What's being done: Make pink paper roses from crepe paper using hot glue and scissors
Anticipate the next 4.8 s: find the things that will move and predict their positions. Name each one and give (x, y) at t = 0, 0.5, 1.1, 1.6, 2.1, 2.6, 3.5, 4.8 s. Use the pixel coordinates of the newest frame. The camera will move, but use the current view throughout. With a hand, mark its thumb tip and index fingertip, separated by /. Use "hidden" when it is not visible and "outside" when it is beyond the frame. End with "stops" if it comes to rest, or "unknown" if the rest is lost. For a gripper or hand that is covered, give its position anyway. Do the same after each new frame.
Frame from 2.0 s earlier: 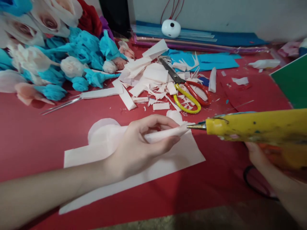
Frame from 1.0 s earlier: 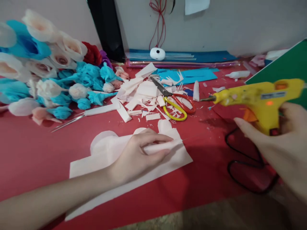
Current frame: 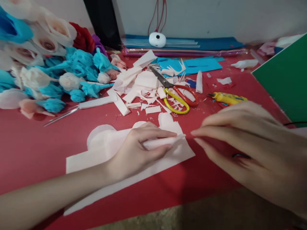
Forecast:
left hand: (172, 145)/(177, 138) (171, 143)/(179, 134) (172, 146)/(180, 136) (172, 148)/(183, 140) (171, 150)/(185, 142) (171, 150)/(179, 132) (173, 150)/(176, 132) (173, 147)/(174, 128)
right hand: (204, 139)/(199, 137) (183, 140)/(184, 133) (182, 138)/(181, 133) (183, 140)/(183, 138) (184, 141)/(183, 140) (183, 144)/(181, 141) (183, 142)/(179, 141) (184, 145)/(169, 134)

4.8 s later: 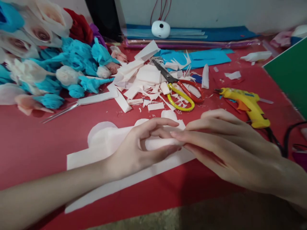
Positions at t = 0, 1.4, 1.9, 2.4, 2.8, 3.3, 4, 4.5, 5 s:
pink crepe paper rose on wire stem: (163, 143) (161, 147) (170, 127) (155, 116) (153, 121) (148, 118) (172, 100) (209, 77) (222, 72)
left hand: (178, 147)/(180, 126) (177, 144)/(182, 129) (171, 133)/(180, 113) (175, 136)/(180, 145) (188, 146)/(188, 122) (180, 143)/(179, 133) (178, 140)/(179, 143) (159, 122)/(164, 127) (164, 126)/(173, 129)
right hand: (191, 146)/(175, 134) (202, 153)/(177, 149) (199, 137)/(192, 107) (189, 132)/(173, 119) (198, 113)/(204, 131) (183, 151)/(177, 161) (179, 148)/(175, 154) (191, 137)/(175, 142) (198, 127)/(174, 133)

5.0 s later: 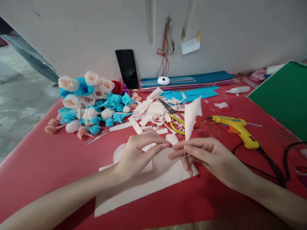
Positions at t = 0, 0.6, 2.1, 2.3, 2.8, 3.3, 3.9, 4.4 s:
pink crepe paper rose on wire stem: (191, 117) (199, 118) (192, 119) (190, 120) (192, 116) (150, 134) (176, 100) (162, 122)
left hand: (165, 145)/(170, 147) (163, 144)/(169, 144) (156, 132)/(162, 118) (168, 150)/(172, 146) (155, 127)/(154, 130) (158, 144)/(169, 132) (157, 135)/(162, 118) (166, 140)/(172, 138)
right hand: (183, 145)/(172, 150) (181, 145)/(170, 150) (178, 146)/(169, 153) (178, 149)/(175, 161) (181, 146)/(178, 159) (161, 160)/(165, 179) (174, 127)/(174, 141) (163, 154)/(167, 177)

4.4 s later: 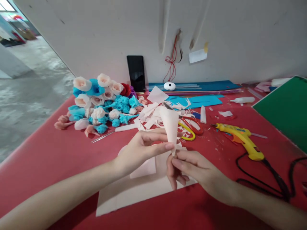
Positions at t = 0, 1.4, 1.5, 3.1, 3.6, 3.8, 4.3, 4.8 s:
pink crepe paper rose on wire stem: (170, 127) (169, 135) (170, 134) (155, 133) (171, 144) (172, 141) stops
left hand: (174, 144)/(180, 143) (170, 145)/(175, 146) (171, 146)/(176, 145) (158, 134)/(167, 140) (165, 141)/(164, 143) (168, 146)/(172, 142) (170, 144)/(171, 143) (167, 143)/(169, 144)
right hand: (171, 158)/(173, 180) (170, 159)/(167, 162) (172, 150)/(169, 157) (192, 182)/(184, 174) (178, 152)/(171, 143) (176, 151)/(170, 149) (177, 152)/(175, 147) (179, 152)/(174, 136)

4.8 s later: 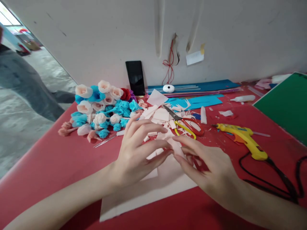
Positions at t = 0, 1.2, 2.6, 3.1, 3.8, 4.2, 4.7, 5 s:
pink crepe paper rose on wire stem: (172, 144) (175, 150) (175, 148) (174, 152) (173, 150) (172, 152) stops
left hand: (167, 146)/(168, 147) (167, 147)/(171, 150) (163, 140)/(161, 142) (161, 140)/(161, 143) (161, 142)/(162, 145) (161, 140)/(159, 145) stops
right hand: (179, 155)/(172, 139) (178, 157)/(171, 146) (179, 149)/(174, 142) (176, 154)/(171, 135) (175, 155)/(167, 142) (173, 154)/(170, 157) (168, 161)/(167, 163) (170, 157)/(168, 162)

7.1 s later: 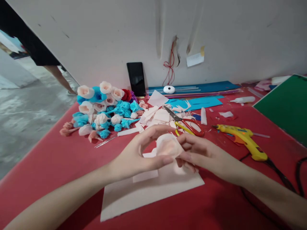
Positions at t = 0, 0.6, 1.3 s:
pink crepe paper rose on wire stem: (169, 148) (180, 164) (181, 169)
left hand: (172, 158)/(175, 130) (176, 165)/(182, 168) (173, 169)/(178, 172)
right hand: (178, 151)/(177, 153) (182, 165)/(178, 168) (184, 169)/(188, 178)

